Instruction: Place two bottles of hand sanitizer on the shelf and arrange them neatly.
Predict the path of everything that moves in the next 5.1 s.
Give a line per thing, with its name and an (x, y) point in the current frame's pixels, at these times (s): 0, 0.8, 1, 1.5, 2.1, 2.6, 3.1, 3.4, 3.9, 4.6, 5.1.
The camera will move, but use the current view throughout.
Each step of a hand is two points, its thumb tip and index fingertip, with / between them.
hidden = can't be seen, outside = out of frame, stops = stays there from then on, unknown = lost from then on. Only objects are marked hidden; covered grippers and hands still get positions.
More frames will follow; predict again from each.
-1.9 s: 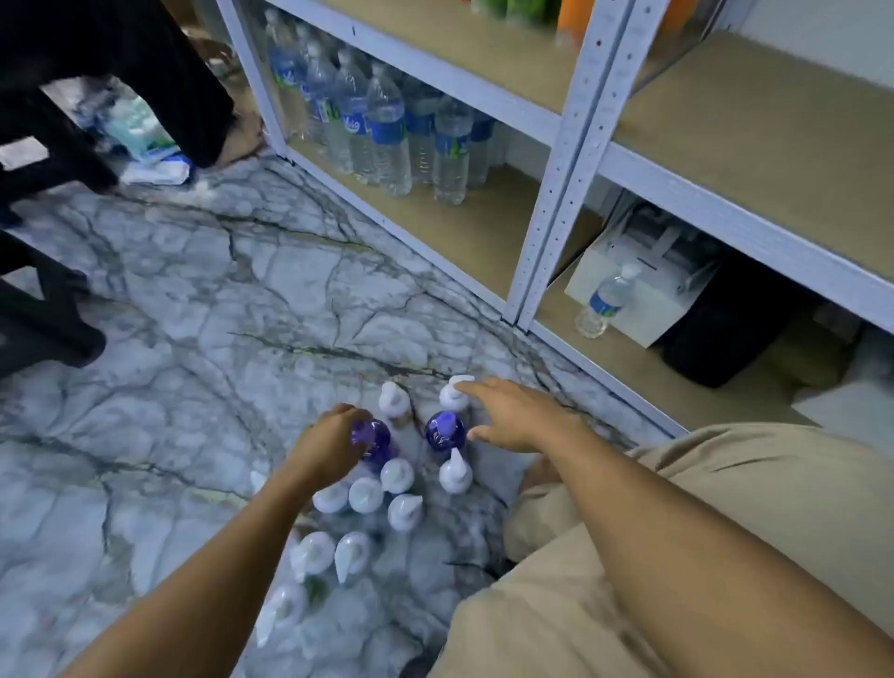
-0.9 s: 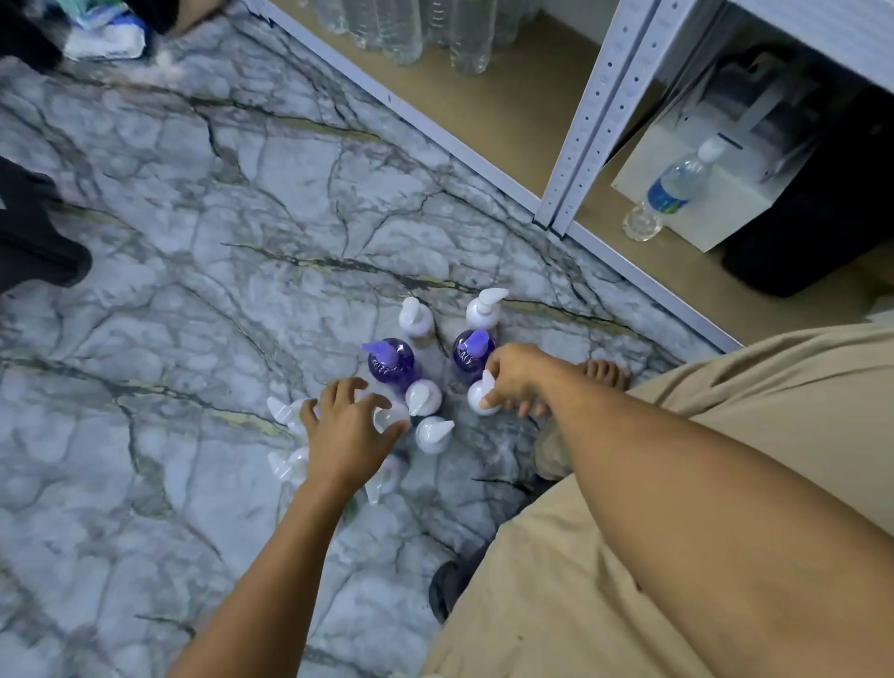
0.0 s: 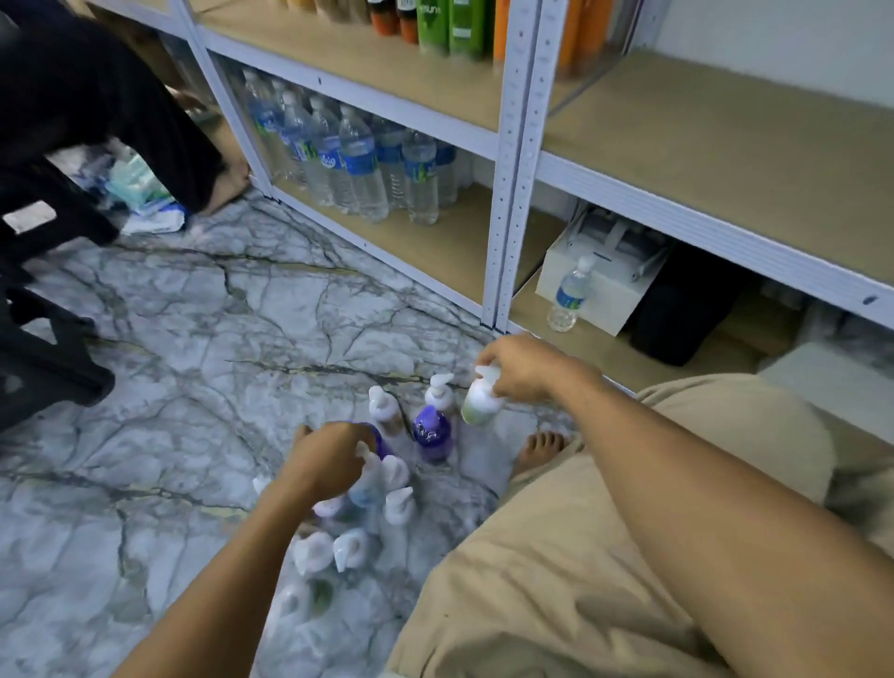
white pump bottle with green leaf label: (482, 398) (877, 93) outside outside outside outside (885, 65) (881, 60) (874, 49) outside outside
white pump bottle with blue label: (366, 478) (655, 133) (717, 99) (778, 53) (762, 44) (753, 51) (743, 60) (742, 59) (740, 60) outside outside
left hand: (354, 448)/(374, 447) (677, 2)/(706, 13) outside outside outside (774, 71)/(737, 48) (753, 95)/(731, 76) (751, 96)/(731, 77) (751, 97)/(730, 76) outside/(885, 102) (876, 99)/(865, 51)
right hand: (500, 387)/(477, 374) outside outside outside outside (839, 98)/(892, 74) (838, 107)/(880, 77) (842, 99)/(888, 65) (839, 99)/(876, 62) (890, 108)/outside outside

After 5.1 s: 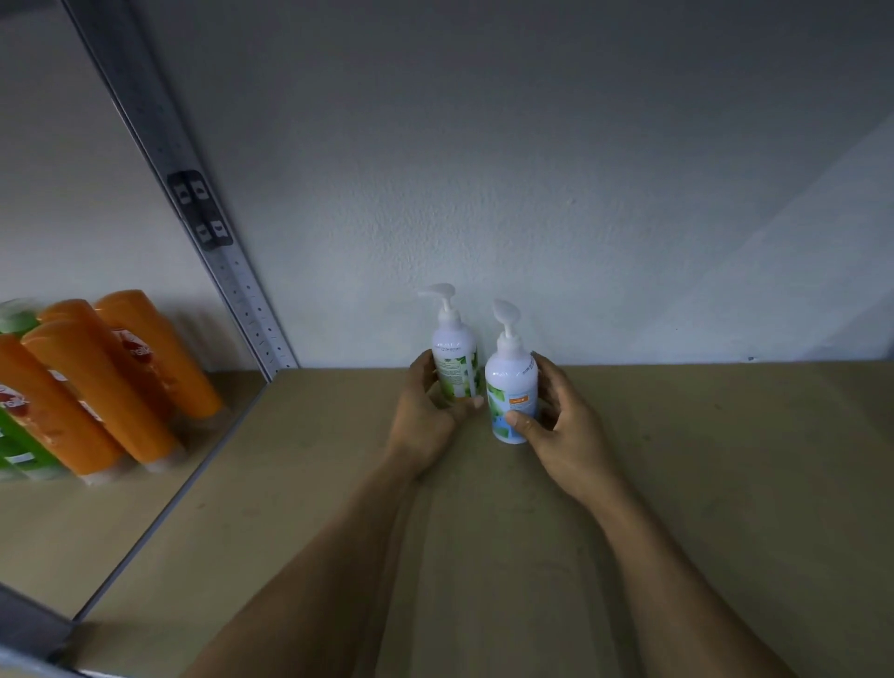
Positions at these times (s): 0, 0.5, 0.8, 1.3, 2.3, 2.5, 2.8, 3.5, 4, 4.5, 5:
white pump bottle with green leaf label: (454, 355) (384, 384) (338, 390) (322, 380) (302, 362) (290, 357) (286, 355) (273, 354) stops
left hand: (481, 403)/(449, 358) (394, 419)/(376, 381) (324, 427)/(303, 392) (278, 436)/(263, 407) (325, 399)/(297, 372) (311, 394)/(282, 365) (318, 388)/(279, 367) (303, 387)/(276, 364) stops
right hand: (505, 419)/(527, 361) (442, 429)/(448, 397) (364, 433)/(375, 382) (329, 423)/(354, 376) (401, 430)/(416, 394) (401, 428)/(415, 394) (400, 426)/(412, 392) (389, 435)/(407, 395) stops

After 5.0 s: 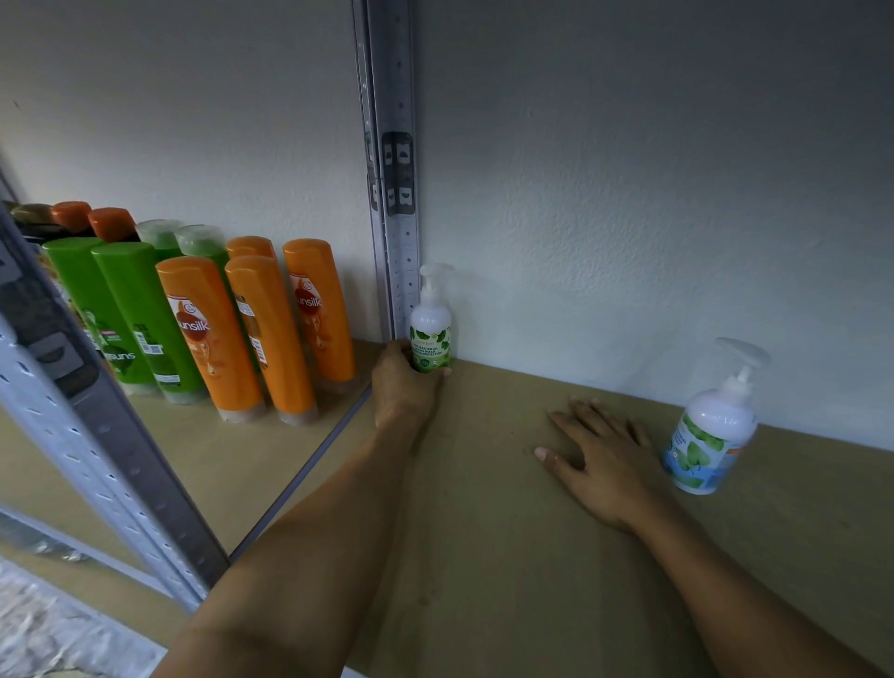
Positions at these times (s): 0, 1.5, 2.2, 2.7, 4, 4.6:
white pump bottle with blue label: (712, 433) (625, 385) (608, 366) stops
left hand: (449, 370)/(414, 346) (479, 473)/(448, 426) stops
right hand: (548, 449)/(552, 406) (599, 422)/(638, 396) (577, 406)/(612, 376) (578, 408)/(606, 378) (584, 410)/(603, 381) (585, 410)/(605, 379)

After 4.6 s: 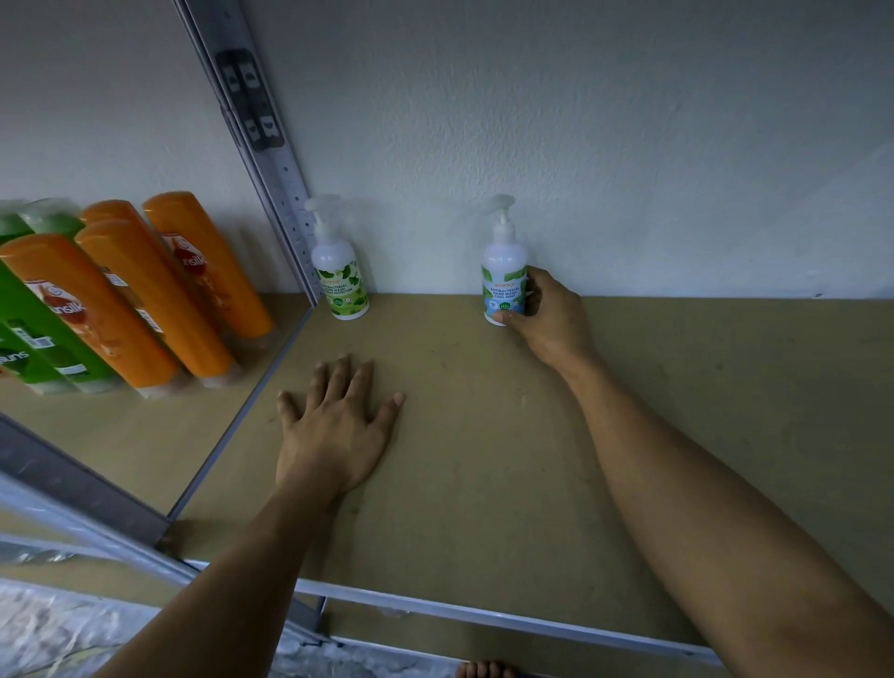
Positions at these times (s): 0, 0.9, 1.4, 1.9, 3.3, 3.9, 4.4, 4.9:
white pump bottle with green and orange label: hidden hidden hidden hidden outside outside outside (667, 558)
left hand: (396, 391)/(367, 354) (393, 392)/(366, 359) (393, 393)/(366, 361) (314, 662)/(310, 558) outside outside outside outside
right hand: (494, 316)/(510, 283) (495, 312)/(524, 288) (487, 348)/(526, 320) (412, 614)/(426, 514) outside outside outside (733, 583)/(696, 525)

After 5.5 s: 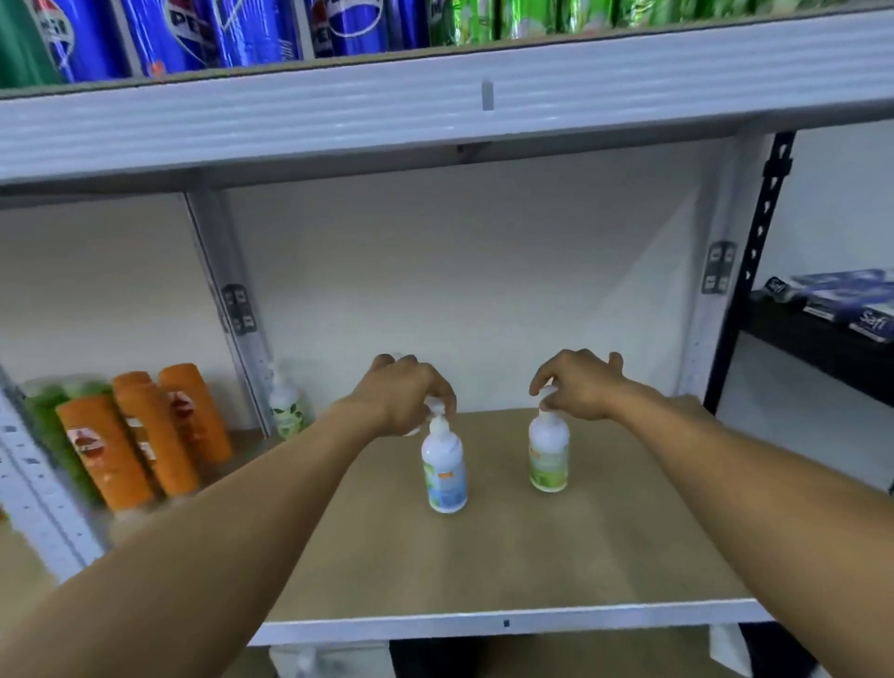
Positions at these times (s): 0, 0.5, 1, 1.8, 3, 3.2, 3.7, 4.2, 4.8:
white pump bottle with blue label: (444, 466) (457, 462) (453, 462) (439, 436) (437, 398) stops
left hand: (418, 409)/(451, 412) (425, 418)/(463, 402) (355, 509)/(344, 471) (311, 498)/(296, 477) stops
right hand: (542, 398)/(532, 391) (551, 410)/(537, 385) (494, 478)/(501, 434) (424, 459)/(444, 435) (423, 422)/(453, 402) (427, 423)/(452, 401) (433, 425)/(441, 398) (427, 426)/(444, 400) (436, 424)/(445, 398)

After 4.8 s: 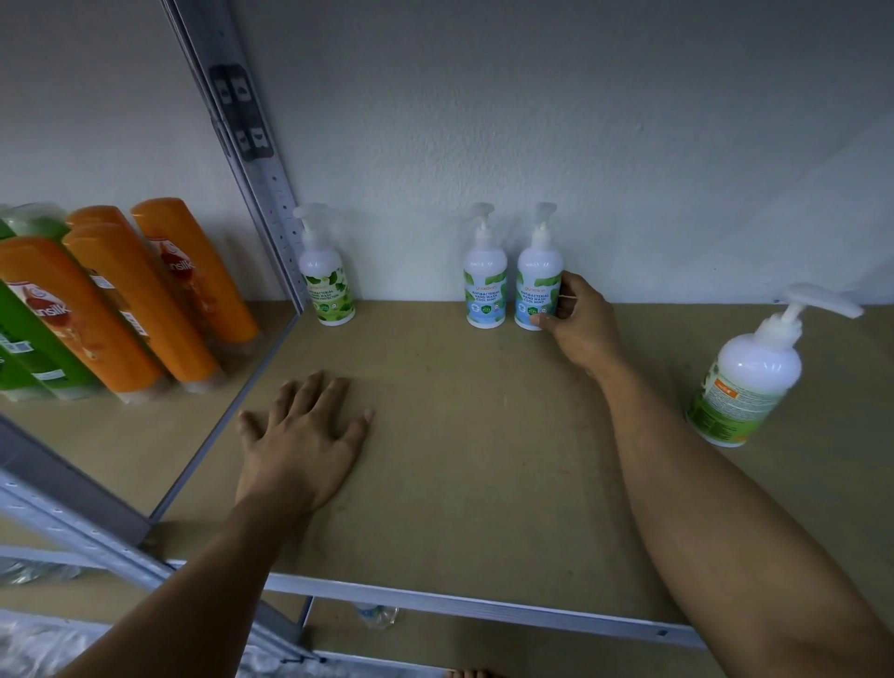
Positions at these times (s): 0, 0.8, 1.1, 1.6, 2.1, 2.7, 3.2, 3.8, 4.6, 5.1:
white pump bottle with green and orange label: (746, 383) (746, 383) (746, 383) (746, 383) (727, 392) (556, 405) (543, 389) (390, 316) (387, 304) (382, 301)
left hand: (365, 408)/(342, 371) (364, 408)/(340, 371) (365, 411)/(339, 371) (417, 454)/(382, 412) (436, 455)/(419, 423) (533, 467)/(521, 401) (583, 435)/(525, 390) (410, 361)/(386, 318) (328, 386)/(315, 362) (339, 386)/(327, 350)
right hand: (532, 318)/(547, 281) (535, 319)/(545, 279) (551, 372)/(587, 318) (757, 443)/(806, 403) (704, 438)/(740, 373) (584, 453)/(576, 387) (566, 386)/(559, 351) (555, 383)/(556, 353) (517, 379)/(525, 340) (392, 337)/(393, 287)

